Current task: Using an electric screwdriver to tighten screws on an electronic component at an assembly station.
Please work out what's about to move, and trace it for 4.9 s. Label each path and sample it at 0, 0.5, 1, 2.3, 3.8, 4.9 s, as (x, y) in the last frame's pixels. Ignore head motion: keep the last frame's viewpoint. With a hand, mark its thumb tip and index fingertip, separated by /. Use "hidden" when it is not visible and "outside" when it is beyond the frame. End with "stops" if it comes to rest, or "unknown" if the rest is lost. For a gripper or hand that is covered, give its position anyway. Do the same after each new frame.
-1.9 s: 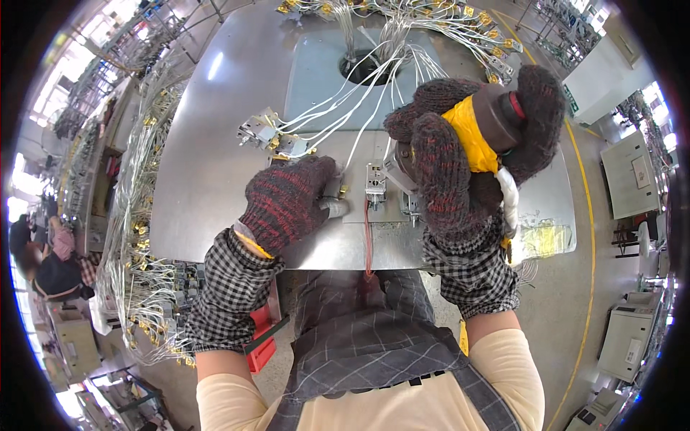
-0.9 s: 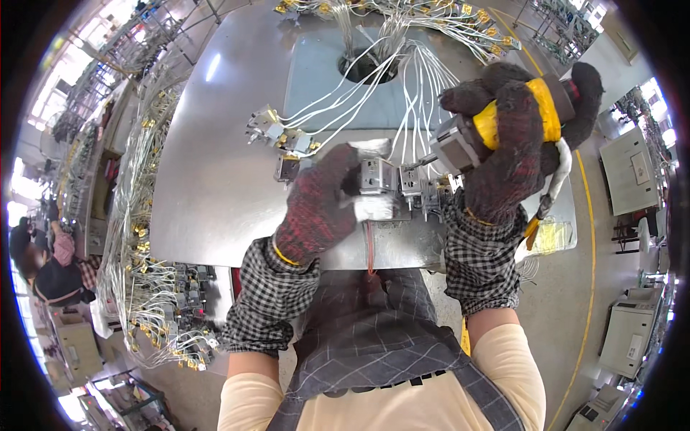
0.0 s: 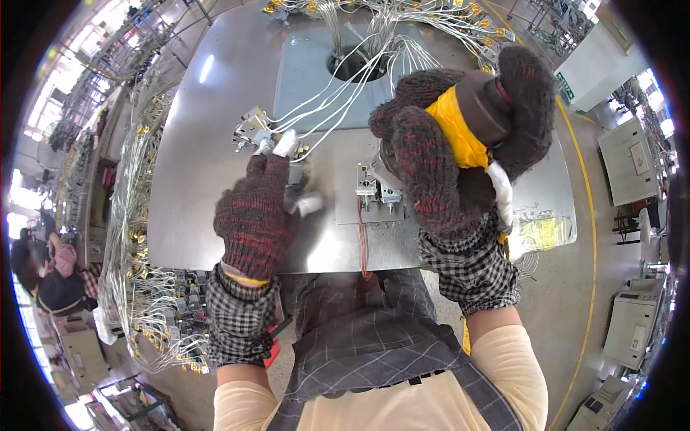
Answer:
electric screwdriver with yellow tape: (455, 127) (460, 122) (471, 126) (455, 128) (453, 130) (437, 135)
metal thermostat with white tube: (293, 176) (333, 200) (371, 179) (385, 198) hidden hidden
metal thermostat with white tube: hidden (274, 148) (274, 148) (274, 148) (369, 186) (387, 201)
metal thermostat with white tube: hidden (256, 141) (256, 141) (266, 135) (301, 161) (303, 152)
left hand: (311, 194)/(290, 136) (359, 231)/(342, 171) (380, 201)/(360, 155) (271, 135)/(256, 114) (376, 203)/(363, 164) (315, 172)/(318, 138)
right hand: (427, 111)/(480, 41) (464, 105)/(493, 46) (436, 118)/(526, 54) (417, 131)/(524, 58) (409, 127)/(501, 52) (388, 142)/(435, 82)

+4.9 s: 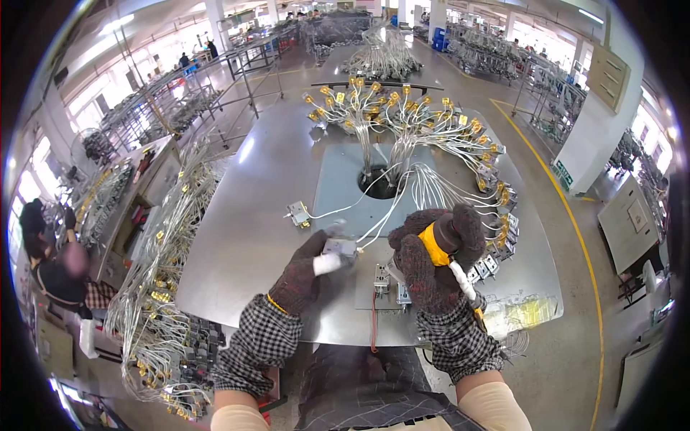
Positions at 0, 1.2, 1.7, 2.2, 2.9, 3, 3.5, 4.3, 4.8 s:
electric screwdriver with yellow tape: (433, 245) (440, 240) (437, 244) (469, 229) (443, 240) (450, 238) (446, 241) (473, 232) (456, 234)
metal thermostat with white tube: (341, 250) (383, 275) (383, 275) (383, 275) (383, 275) (383, 275) (383, 275) (383, 275) hidden
metal thermostat with white tube: hidden hidden (337, 270) (381, 267) (382, 274) stops
metal thermostat with white tube: (299, 213) (299, 213) (299, 213) (299, 213) (299, 213) (308, 222) (363, 272) (370, 270) (387, 275)
left hand: (347, 265)/(349, 240) (384, 302)/(372, 253) (341, 283)/(340, 249) (381, 292)/(373, 252) (346, 255)/(345, 213) (315, 224)/(310, 190) (352, 275)/(357, 253) (386, 287)/(380, 250) (399, 296)/(382, 259)
right hand: (402, 249)/(434, 211) (424, 235)/(483, 188) (409, 251)/(451, 203) (461, 224)/(521, 176) (438, 238)/(425, 209) (444, 228)/(404, 223) (459, 232)/(421, 215) (482, 222)/(534, 182) (439, 229)/(499, 184)

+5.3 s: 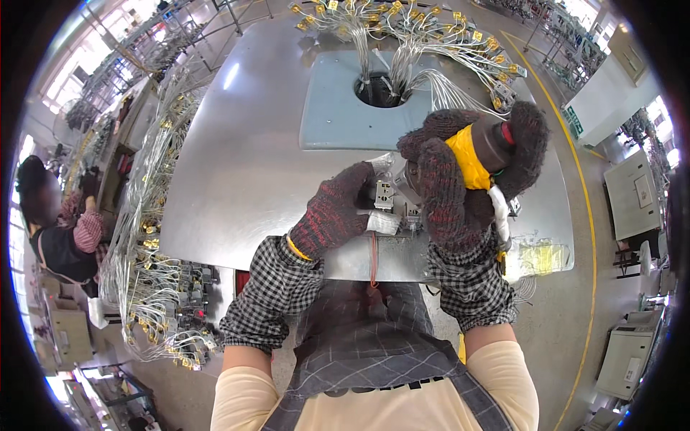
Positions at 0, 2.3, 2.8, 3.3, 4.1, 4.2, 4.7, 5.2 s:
electric screwdriver with yellow tape: (467, 157) (557, 215) hidden hidden (535, 178) (532, 177) (522, 174) (521, 173)
bundle of thermostats with white tubes: hidden (142, 419) (155, 339) (108, 313) hidden hidden hidden hidden
bundle of thermostats with white tubes: (347, 22) (347, 22) (347, 22) (347, 22) (306, 28) (290, 41) (242, 104) (330, 142)
left hand: (394, 227)/(373, 170) outside/(106, 428) (120, 352)/(118, 351) (144, 207)/(112, 185) (301, 28)/(305, 25) (290, 42)/(289, 38) (286, 82)/(277, 76) (385, 86)/(370, 80)
right hand: (443, 144)/(519, 93) (577, 182)/(556, 173) unknown

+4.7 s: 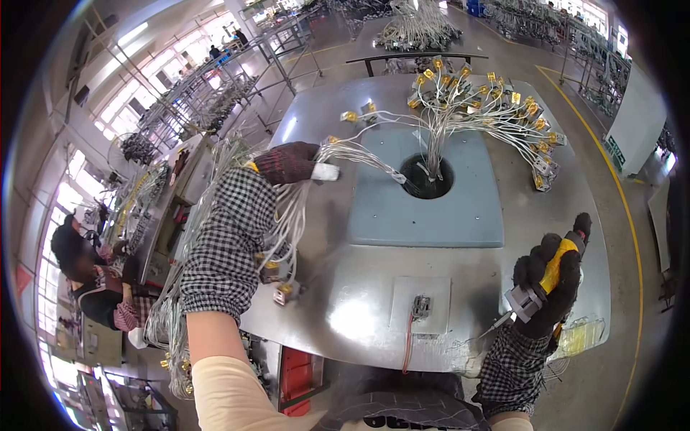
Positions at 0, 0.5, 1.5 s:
electric screwdriver with yellow tape: (552, 272) (550, 274) (534, 252)
bundle of thermostats with white tubes: (296, 189) (381, 228) (350, 246)
left hand: (336, 176)/(328, 163) (430, 175)/(416, 166) (359, 363)/(373, 322)
right hand: (577, 250)/(573, 219) (570, 254)/(571, 219) (553, 229)/(539, 222)

